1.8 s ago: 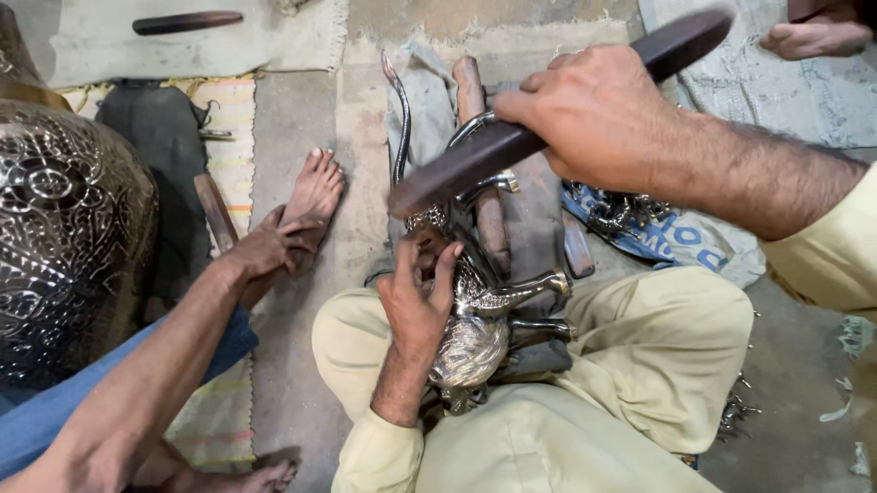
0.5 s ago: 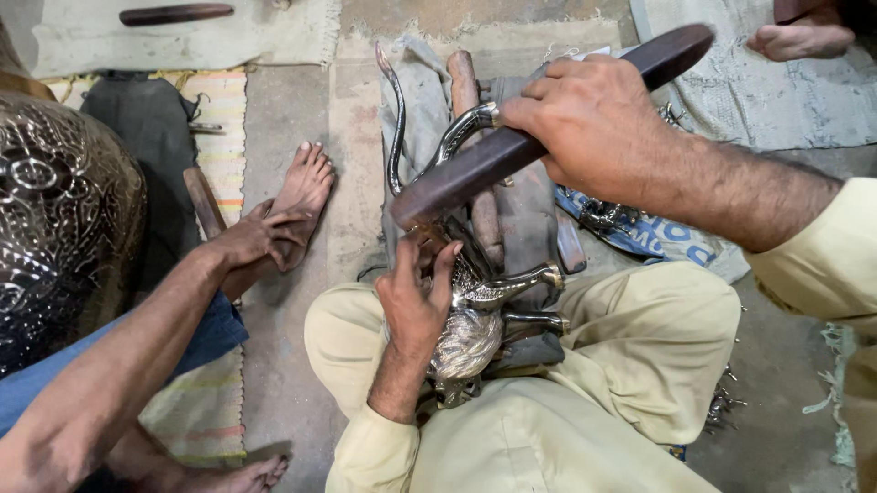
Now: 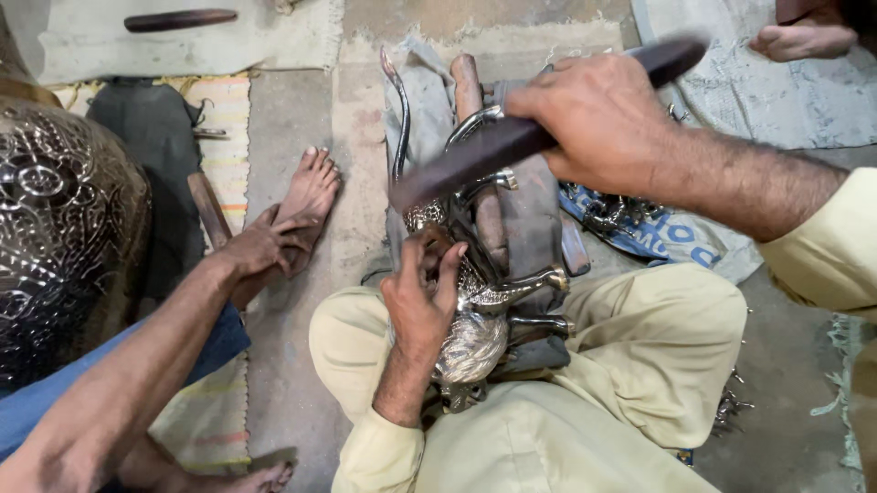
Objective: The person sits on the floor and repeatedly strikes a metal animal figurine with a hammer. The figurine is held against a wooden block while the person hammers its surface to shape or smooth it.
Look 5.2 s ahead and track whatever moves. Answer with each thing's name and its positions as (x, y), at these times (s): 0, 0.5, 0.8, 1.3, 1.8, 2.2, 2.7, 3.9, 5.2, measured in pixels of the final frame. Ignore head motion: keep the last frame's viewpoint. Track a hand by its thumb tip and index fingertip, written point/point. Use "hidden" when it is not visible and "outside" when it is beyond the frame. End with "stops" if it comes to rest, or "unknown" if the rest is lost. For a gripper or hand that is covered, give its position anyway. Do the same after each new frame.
long dark wooden mallet stick: (548, 123) (524, 107) (556, 114) (524, 125) (564, 120) (572, 113) (594, 118) (607, 310) (561, 135)
small brown chisel: (433, 246) (430, 241) (424, 240) (433, 247) (434, 240) (434, 236) (437, 238) (432, 235) (458, 231)
left hand: (455, 244)/(428, 227) (454, 246)/(429, 229) (448, 245)/(420, 224) (447, 249)/(429, 227) (456, 250)/(430, 235) (459, 250)/(433, 231) (456, 250)/(432, 220) (455, 255)/(435, 217) (470, 246)/(452, 208)
right hand: (547, 135)/(528, 115) (545, 131)/(529, 108) (541, 127)/(532, 102) (538, 145)/(519, 116) (555, 140)/(528, 120) (560, 143)/(532, 121) (573, 136)/(545, 122) (584, 310)/(593, 293) (583, 168)/(562, 135)

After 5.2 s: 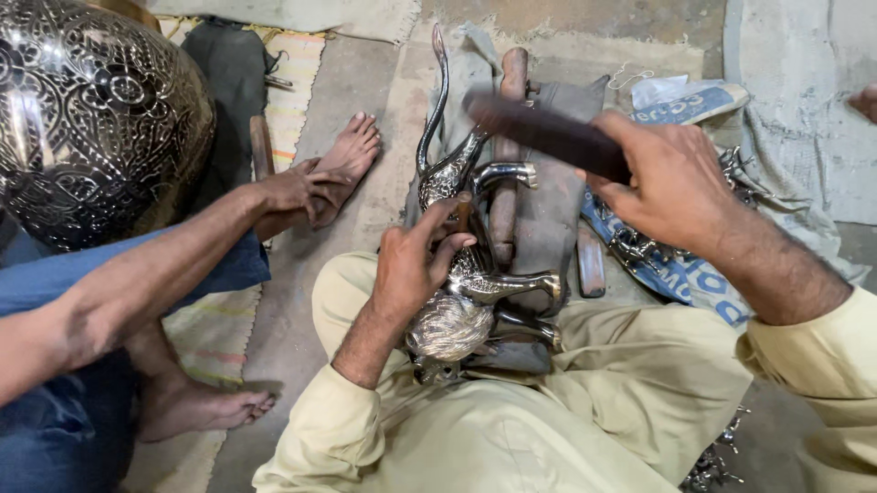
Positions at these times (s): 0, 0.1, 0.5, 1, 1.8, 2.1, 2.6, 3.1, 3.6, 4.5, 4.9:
long dark wooden mallet stick: (589, 148) (616, 166) (615, 166) (627, 165) (598, 189) (579, 172) (613, 174) (609, 170) (601, 154) (619, 142) (580, 108)
small brown chisel: (462, 218) (463, 212) (464, 212) (459, 209) (454, 236) (457, 237) (463, 218) (451, 214) (459, 214) (454, 211) (445, 216)
shiny metal lion figurine: (463, 255) (464, 251) (464, 250) (466, 249) (472, 267) (469, 267) (453, 250) (452, 245) (460, 248) (461, 240) (469, 237)
left hand: (470, 235)/(461, 194) (470, 234)/(457, 199) (468, 233)/(456, 200) (465, 234)/(455, 190) (464, 253)/(460, 227) (461, 254)/(462, 213) (463, 238)/(458, 202) (457, 235)/(450, 195) (457, 237)/(452, 199) (462, 232)/(450, 195) (453, 235)/(442, 198)
right hand: (603, 187)/(590, 148) (604, 189)/(589, 151) (604, 185)/(593, 143) (615, 181)/(591, 147) (607, 207)/(583, 168) (606, 200)/(587, 162) (605, 191)/(587, 149) (599, 200)/(594, 163) (596, 171)/(580, 138) (606, 164)/(583, 127) (575, 141)/(574, 101)

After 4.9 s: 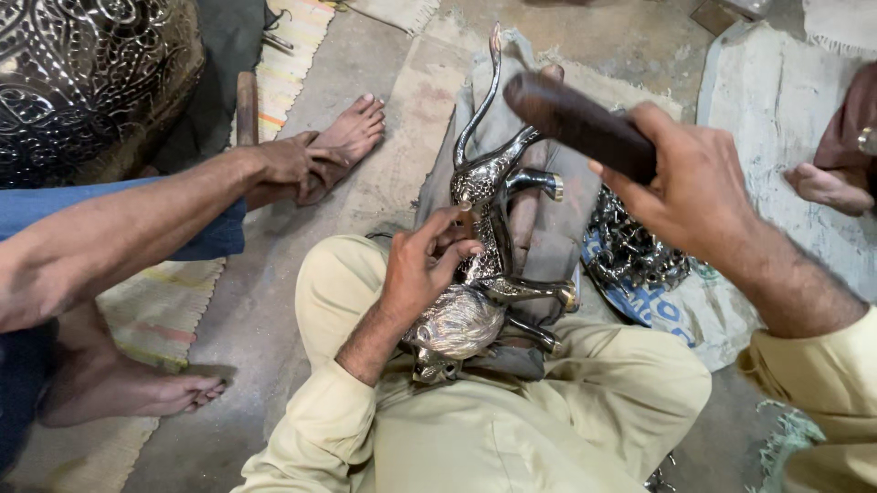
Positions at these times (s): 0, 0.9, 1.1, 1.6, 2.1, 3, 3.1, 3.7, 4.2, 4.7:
long dark wooden mallet stick: (623, 148) (605, 159) (597, 137) (592, 170) (608, 134) (613, 117) (560, 104) (644, 202) (584, 308) (586, 331)
small brown chisel: (465, 225) (467, 227) (469, 223) (454, 229) (454, 230) (455, 226) (455, 229) (397, 213) (438, 172) (451, 176)
shiny metal lion figurine: (485, 249) (484, 253) (487, 252) (487, 247) (488, 248) (485, 247) (483, 249) (478, 237) (468, 242) (478, 251)
left hand: (468, 244)/(465, 206) (472, 246)/(467, 208) (476, 247)/(463, 209) (470, 241)/(455, 217) (471, 244)/(453, 227) (471, 239)/(453, 207) (470, 248)/(449, 218) (416, 225)/(402, 204) (459, 193)/(448, 167) (471, 196)/(459, 169)
right hand: (612, 177)/(618, 140) (605, 180)/(587, 137) (601, 171)/(581, 130) (588, 198)/(563, 154) (576, 159)/(545, 135) (584, 135)/(555, 110) (576, 140)/(553, 115) (616, 223)/(622, 215) (557, 287)/(558, 298) (552, 301)/(555, 313)

